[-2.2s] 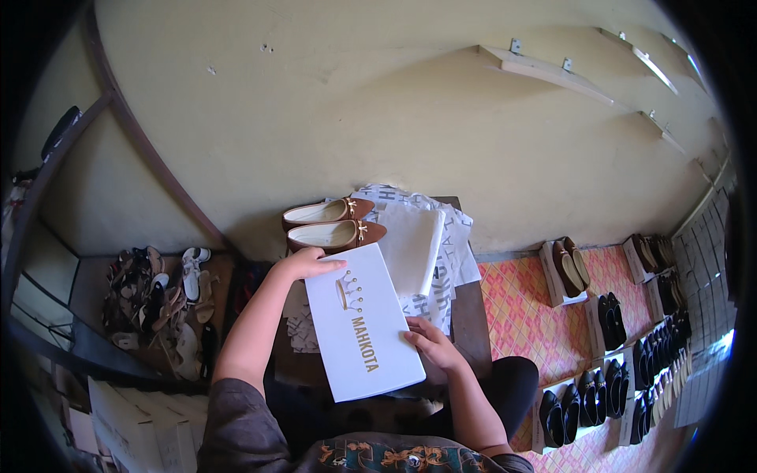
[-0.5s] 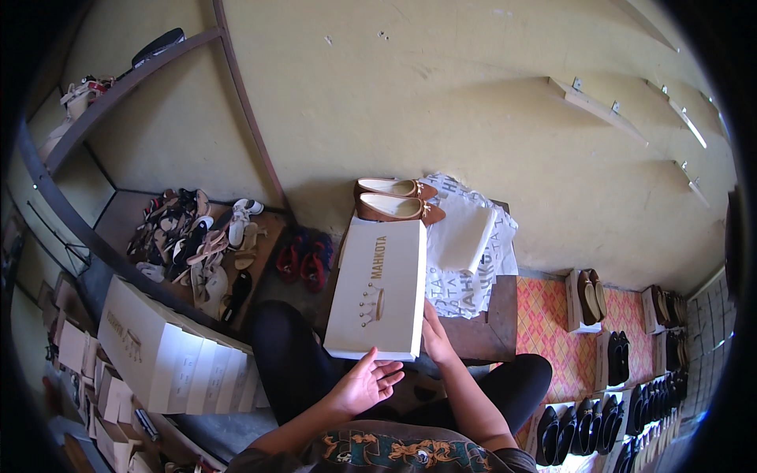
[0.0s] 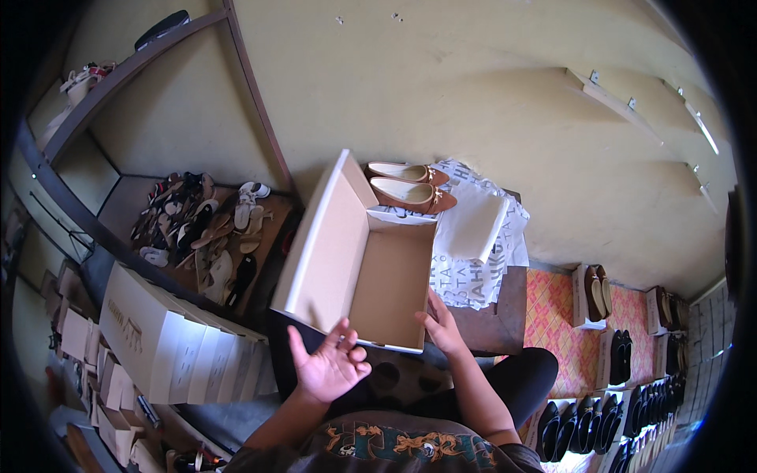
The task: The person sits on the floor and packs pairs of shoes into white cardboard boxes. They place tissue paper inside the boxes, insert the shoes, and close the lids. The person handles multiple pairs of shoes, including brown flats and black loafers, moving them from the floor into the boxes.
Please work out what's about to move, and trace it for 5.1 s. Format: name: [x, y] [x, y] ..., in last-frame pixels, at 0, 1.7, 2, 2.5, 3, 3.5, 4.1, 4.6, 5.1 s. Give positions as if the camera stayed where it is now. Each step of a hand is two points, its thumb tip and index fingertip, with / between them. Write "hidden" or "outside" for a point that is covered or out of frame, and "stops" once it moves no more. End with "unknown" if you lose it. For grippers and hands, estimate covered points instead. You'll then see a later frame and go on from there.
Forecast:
printed tissue paper sheet: [471, 270] [471, 270] [476, 260] [481, 256] [488, 249] [504, 247] [566, 259] [489, 187] [429, 278]
left hand: [293, 326]/[346, 320] [483, 276]/[483, 264] [472, 278]/[479, 265] [471, 272]/[482, 259] [472, 264]/[478, 248] [476, 265]/[476, 253] [498, 243]/[496, 224] [449, 215]/[455, 200] [371, 246]/[375, 240]
right hand: [419, 314]/[426, 290] [493, 270]/[503, 271] [492, 267]/[496, 269] [497, 259]/[497, 262] [507, 257]/[506, 259] [543, 266]/[540, 271] [613, 267]/[609, 268] [463, 265]/[459, 255] [501, 284]/[504, 278]

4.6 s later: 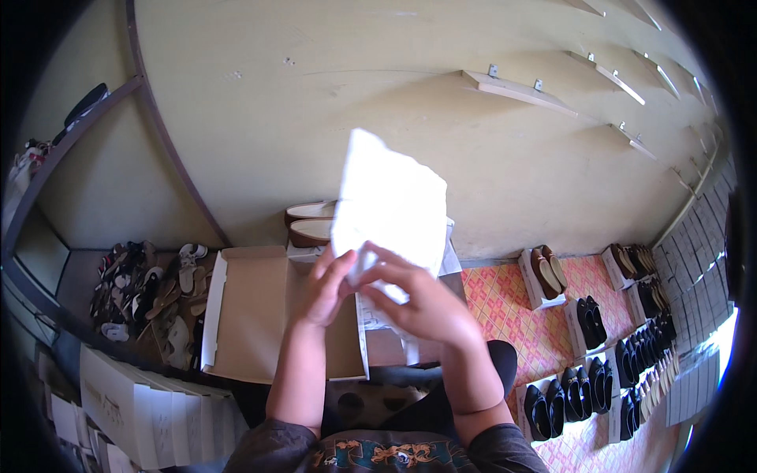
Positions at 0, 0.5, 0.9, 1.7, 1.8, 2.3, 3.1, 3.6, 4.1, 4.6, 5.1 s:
printed tissue paper sheet: [390, 213] [359, 309] [364, 307] [388, 303] [392, 303] [391, 304] [395, 313] [399, 311] [401, 307] [404, 294] [403, 293]
left hand: [349, 253]/[359, 235] [303, 289]/[306, 282] [306, 297]/[285, 285] [339, 385]/[340, 382] [343, 387]/[345, 384] [345, 365]/[344, 357] [349, 300]/[340, 277] [361, 285]/[346, 264] [354, 291]/[342, 270] [358, 298]/[349, 277] [362, 302]/[353, 284]
right hand: [371, 296]/[367, 288] [435, 295]/[438, 289] [449, 309]/[445, 309] [481, 281]/[478, 279] [483, 277]/[479, 276] [481, 281]/[477, 278] [481, 284]/[476, 281] [482, 288]/[478, 287] [484, 289]/[476, 280] [485, 293]/[471, 281] [479, 293]/[469, 280]

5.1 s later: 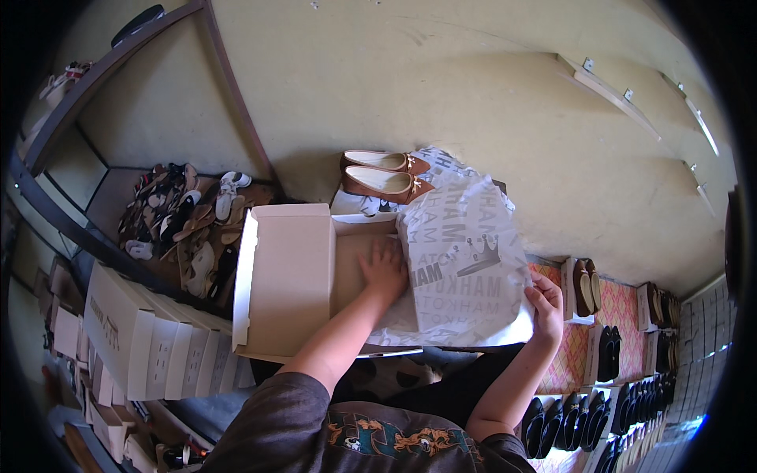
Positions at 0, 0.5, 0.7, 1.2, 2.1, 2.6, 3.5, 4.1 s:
left hand: [403, 265]/[398, 244] [405, 265]/[389, 236] [397, 274]/[388, 242] [391, 316]/[393, 261] [398, 321]/[402, 274] [405, 331]/[403, 277] [413, 332]/[402, 272] [401, 345]/[408, 289]
right hand: [529, 290]/[522, 273] [530, 292]/[523, 277] [528, 290]/[521, 277] [529, 290]/[521, 276] [529, 297]/[535, 259] [537, 323]/[534, 311] [540, 325]/[534, 316] [544, 322]/[538, 311]

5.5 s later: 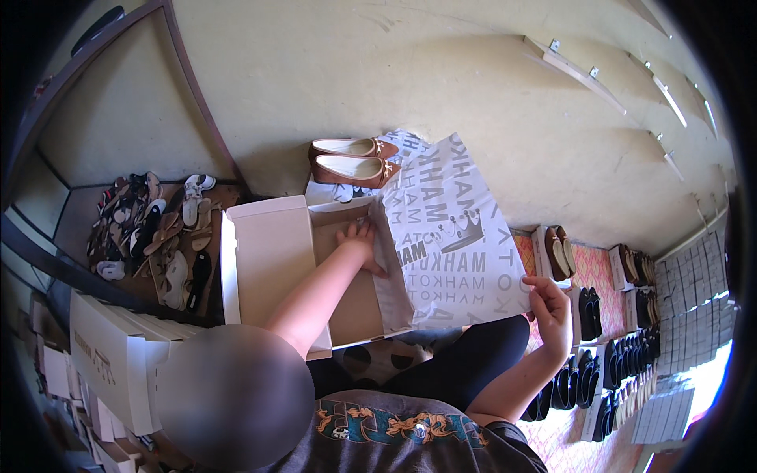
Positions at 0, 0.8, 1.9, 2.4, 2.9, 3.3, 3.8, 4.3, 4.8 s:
printed tissue paper sheet: [445, 239] [446, 241] [448, 230] [455, 229] [460, 234] [451, 241] [453, 241] [448, 238] [441, 236]
brown flat shoe with bow: [354, 148] [354, 148] [356, 149] [354, 148] [359, 95] [350, 221] [367, 269] [375, 272] [375, 271]
right hand: [533, 292]/[526, 282] [528, 294]/[525, 279] [534, 225]/[514, 203] [530, 229]/[510, 208] [524, 236]/[509, 210] [532, 237]/[515, 212] [530, 240]/[513, 216] [510, 238]/[496, 220] [470, 250]/[457, 241]

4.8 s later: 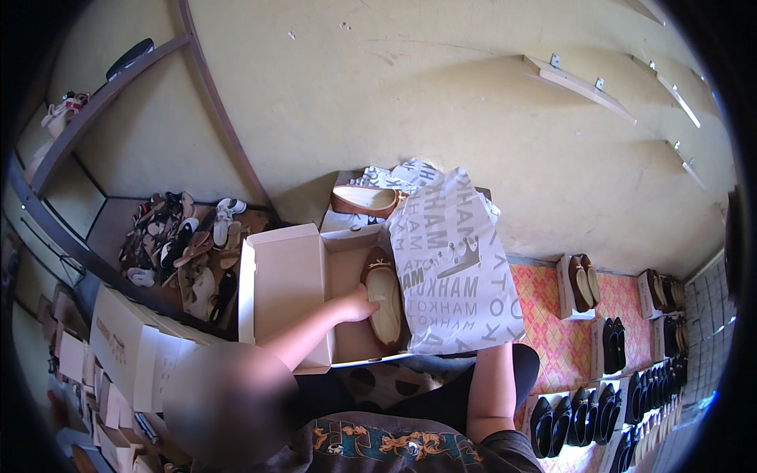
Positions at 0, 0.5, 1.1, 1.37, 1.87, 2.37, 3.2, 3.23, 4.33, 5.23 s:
printed tissue paper sheet: [451, 265] [455, 264] [457, 264] [457, 264] [405, 264] [343, 274] [349, 267] [350, 267] [345, 289] [372, 280]
left hand: [375, 302]/[362, 289] [374, 302]/[370, 292] [370, 290]/[367, 273] [377, 286]/[376, 270] [316, 244]/[332, 253] [324, 313]/[321, 314] [393, 350]/[397, 336] [394, 346]/[397, 332] [365, 353]/[361, 341] [377, 353]/[370, 348]
right hand: [478, 279]/[468, 271] [462, 285]/[453, 277] [463, 285]/[454, 277] [454, 284]/[446, 274] [389, 265]/[391, 247] [359, 282]/[361, 262] [357, 268]/[355, 248] [358, 268]/[355, 248] [352, 271]/[350, 248] [343, 279]/[345, 261]

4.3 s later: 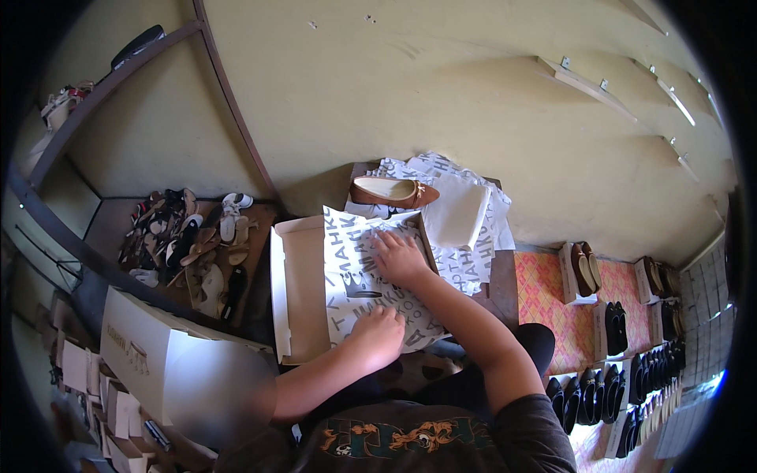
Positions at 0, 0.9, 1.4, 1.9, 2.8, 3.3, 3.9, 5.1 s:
printed tissue paper sheet: [373, 278] [393, 269] [395, 270] [394, 272] [397, 280] [405, 280] [401, 278] [402, 287]
left hand: [398, 339]/[392, 328] [403, 340]/[394, 335] [394, 336]/[388, 330] [406, 335]/[409, 329] [384, 307]/[384, 296] [380, 298]/[380, 282] [388, 332]/[388, 314] [390, 203]/[388, 197]
right hand: [375, 260]/[372, 238] [364, 269]/[365, 251] [366, 263]/[364, 257] [366, 262]/[364, 249] [382, 272]/[381, 254] [392, 286]/[388, 263] [381, 264]/[384, 243] [414, 202]/[411, 192]

